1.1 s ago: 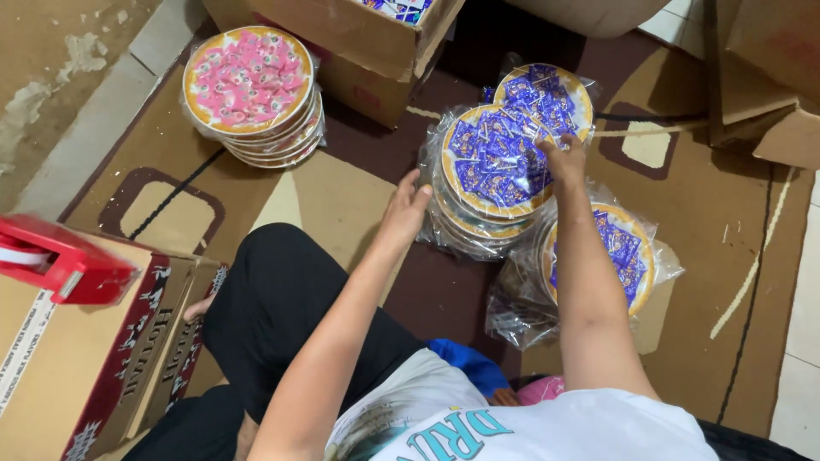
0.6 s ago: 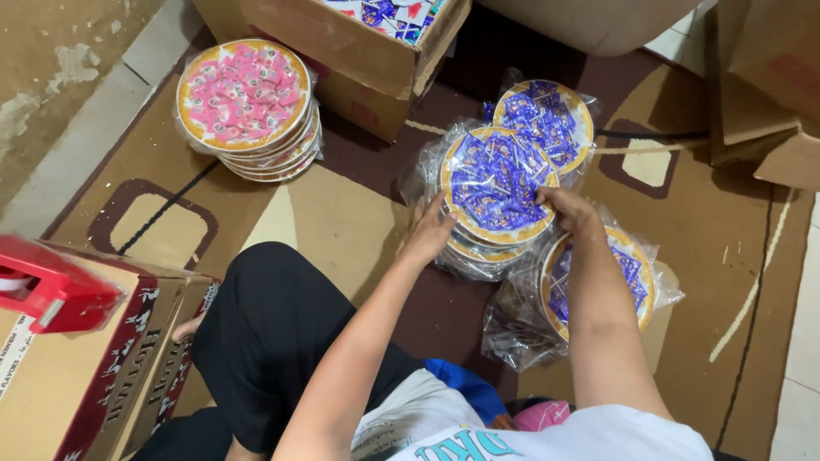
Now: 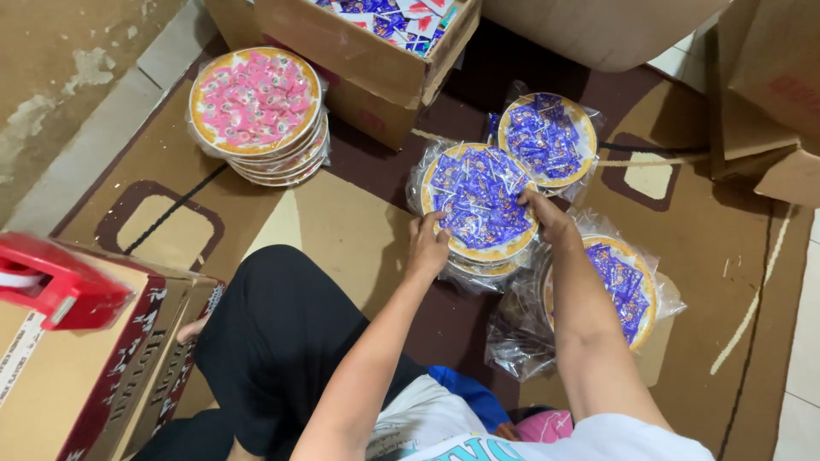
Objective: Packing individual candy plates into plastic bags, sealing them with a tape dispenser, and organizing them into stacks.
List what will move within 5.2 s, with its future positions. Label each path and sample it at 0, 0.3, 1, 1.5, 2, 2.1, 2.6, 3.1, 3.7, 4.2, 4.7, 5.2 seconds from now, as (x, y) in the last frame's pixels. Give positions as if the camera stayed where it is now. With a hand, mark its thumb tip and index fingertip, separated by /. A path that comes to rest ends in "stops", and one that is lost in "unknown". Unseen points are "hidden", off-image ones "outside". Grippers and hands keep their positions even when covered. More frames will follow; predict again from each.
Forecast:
stack of bagged purple candy plates: (479, 205) (480, 210) (450, 230) (417, 204) (365, 168) stops
stack of bagged purple candy plates: (597, 295) (597, 295) (597, 295) (597, 295) (597, 295) (597, 295) (597, 295) (597, 295) (599, 305) (531, 268) (472, 236) (472, 229)
left hand: (448, 234)/(447, 217) (448, 241)/(446, 225) (409, 255)/(385, 221) (390, 234)/(350, 221) (344, 191)/(305, 185) (343, 191)/(305, 184) (338, 197)/(291, 182) (527, 273)/(527, 241) (541, 293)/(539, 268) (493, 253)/(477, 239) (422, 226)/(412, 219) (431, 229)/(413, 215)
right hand: (523, 203)/(518, 206) (524, 181)/(515, 199) (500, 222)/(472, 234) (471, 216)/(454, 212) (411, 175)/(419, 176) (410, 167)/(420, 168) (420, 157)/(446, 161) (663, 212)/(671, 207) (661, 278)/(619, 283) (590, 236)/(556, 246) (536, 194)/(502, 209) (552, 175)/(590, 183)

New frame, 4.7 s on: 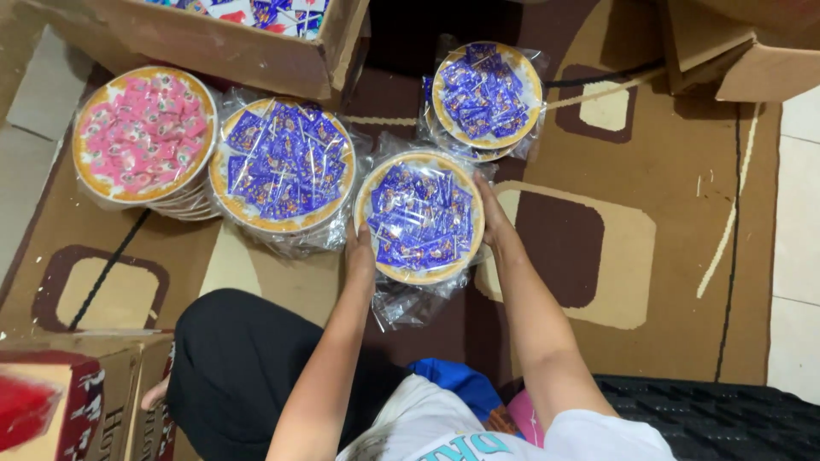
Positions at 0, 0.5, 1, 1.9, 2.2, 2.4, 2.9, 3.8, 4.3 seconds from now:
stack of bagged purple candy plates: (284, 170) (284, 170) (284, 170) (285, 171) (290, 182) (296, 182) (291, 174) (296, 173) (271, 223)
stack of bagged purple candy plates: (420, 223) (413, 219) (413, 220) (404, 235) stops
short stack of bagged purple candy plates: (486, 97) (484, 99) (407, 100) (394, 107) stops
left hand: (362, 226)/(353, 219) (368, 230)/(349, 218) (372, 232)/(354, 223) (260, 215)/(242, 215) (272, 222)/(251, 220) (272, 228)/(253, 227) (270, 213)/(253, 211) (265, 221)/(262, 217) (220, 281)/(161, 277)
right hand: (477, 162)/(449, 182) (500, 129)/(543, 127) (425, 138)/(435, 124) (320, 144)/(337, 134) (330, 155)/(347, 150) (341, 151)/(350, 147) (331, 149)/(358, 129) (343, 152)/(355, 141) (325, 193)/(353, 161)

